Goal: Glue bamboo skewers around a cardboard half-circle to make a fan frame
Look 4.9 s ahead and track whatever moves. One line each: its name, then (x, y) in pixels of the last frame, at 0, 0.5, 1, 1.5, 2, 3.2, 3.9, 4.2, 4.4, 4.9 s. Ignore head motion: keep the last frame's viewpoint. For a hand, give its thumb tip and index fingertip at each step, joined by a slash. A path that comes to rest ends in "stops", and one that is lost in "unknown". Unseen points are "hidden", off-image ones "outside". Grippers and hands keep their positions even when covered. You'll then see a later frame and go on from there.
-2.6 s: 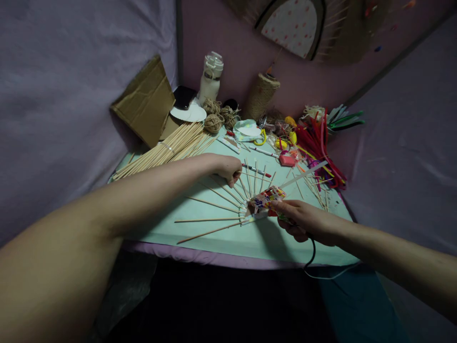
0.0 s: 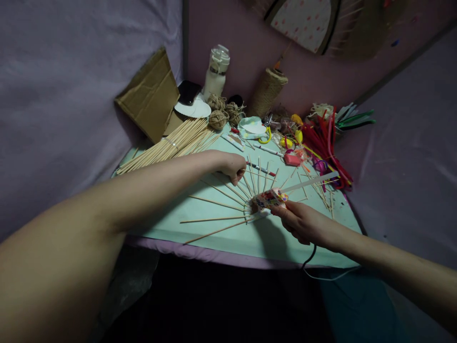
right hand: (267, 203)/(279, 219) (273, 204)/(278, 219) (274, 203)/(281, 218) (276, 202)/(286, 217) (277, 199)/(287, 214) (280, 203)/(292, 219) (276, 209)/(283, 221) (272, 206)/(279, 218) stops

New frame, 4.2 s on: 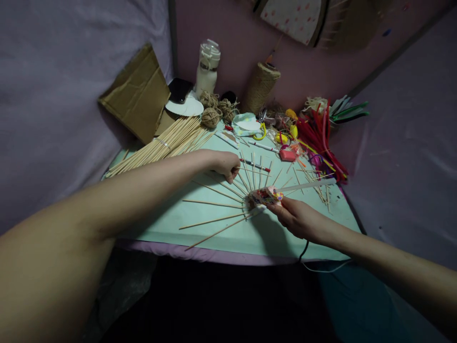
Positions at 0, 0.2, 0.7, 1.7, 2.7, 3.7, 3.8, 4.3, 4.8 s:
right hand: (266, 204)/(274, 215) (269, 205)/(278, 218) (268, 203)/(277, 216) (272, 206)/(282, 219) (271, 205)/(275, 214) (275, 206)/(284, 218) (273, 206)/(283, 218) stops

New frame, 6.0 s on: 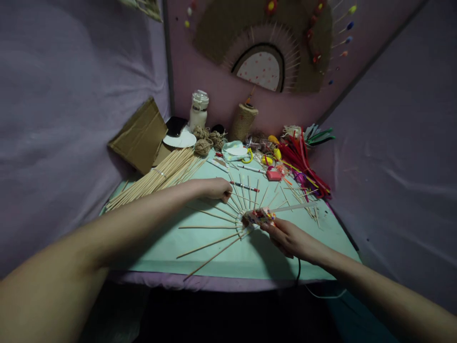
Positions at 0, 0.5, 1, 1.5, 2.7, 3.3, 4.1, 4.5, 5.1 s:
single bamboo skewer: hidden hidden hidden hidden (231, 208) (231, 204) (241, 209) (242, 212) (243, 213)
left hand: (223, 200)/(224, 202) (222, 199)/(223, 201) (222, 199)/(223, 199) (226, 199)/(227, 200) (226, 198)/(228, 200) (223, 195)/(226, 193) (234, 205)/(235, 208) stops
right hand: (261, 223)/(270, 235) (261, 221)/(263, 231) (262, 220)/(254, 227) (263, 220)/(257, 229) (262, 221)/(271, 233) (267, 220)/(269, 230) (264, 222)/(267, 232) stops

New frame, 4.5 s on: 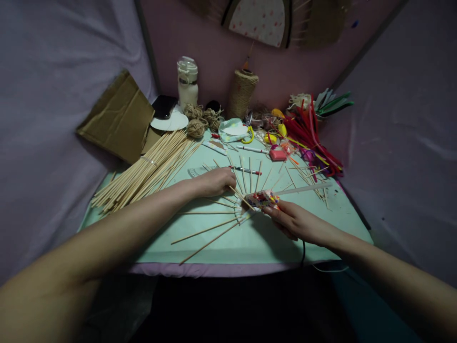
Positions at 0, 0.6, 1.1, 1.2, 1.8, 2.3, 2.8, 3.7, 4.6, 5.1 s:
floral hot glue gun: (264, 200) (263, 201) (264, 200) (264, 200) (264, 199) (264, 200) (265, 201) (303, 198) (331, 208) (331, 208)
single bamboo skewer: (241, 197) (243, 198) (243, 198) (243, 198) (243, 198) (241, 198) (242, 198) (224, 183) (233, 182) (234, 183)
left hand: (228, 188)/(233, 194) (230, 189)/(232, 195) (229, 188)/(230, 195) (229, 188)/(231, 195) (229, 188)/(230, 195) (228, 189)/(230, 195) (228, 188)/(232, 195) (219, 173)/(222, 175) (231, 177)/(231, 179) (227, 173)/(232, 179)
right hand: (264, 208)/(271, 218) (262, 208)/(271, 220) (263, 207)/(275, 218) (264, 207)/(274, 218) (263, 206)/(273, 218) (263, 208)/(270, 218) (264, 208)/(266, 217) (296, 205)/(287, 203) (259, 225)/(251, 215) (254, 226)/(248, 216)

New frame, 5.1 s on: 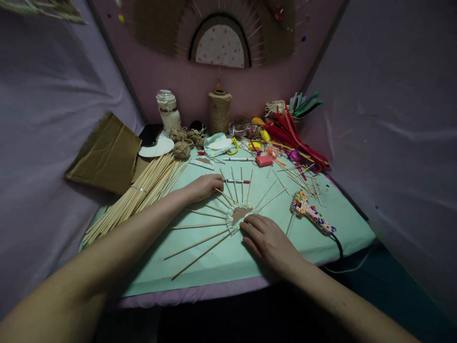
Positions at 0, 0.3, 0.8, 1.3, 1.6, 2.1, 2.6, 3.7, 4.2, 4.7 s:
floral hot glue gun: (308, 211) (308, 211) (308, 211) (308, 211) (308, 211) (308, 211) (308, 211) (306, 207) (303, 206) (301, 199)
single bamboo skewer: (224, 196) (222, 201) (224, 202) (215, 196) (211, 205) (215, 211) (222, 215) (223, 195) (224, 197) hidden
left hand: (216, 188)/(221, 193) (221, 188)/(222, 193) (224, 190)/(223, 191) (205, 184)/(211, 186) (201, 198)/(205, 199) (206, 204)/(206, 209) (212, 206)/(213, 211) (219, 195)/(219, 195) (219, 194)/(219, 196) unknown
right hand: (245, 238)/(238, 229) (245, 237)/(238, 228) (246, 238)/(237, 227) (250, 237)/(240, 225) (240, 201)/(238, 202) (222, 187)/(225, 187) (218, 199)/(223, 200) (304, 213)/(306, 205) (304, 213)/(306, 207) (301, 208)/(301, 219)

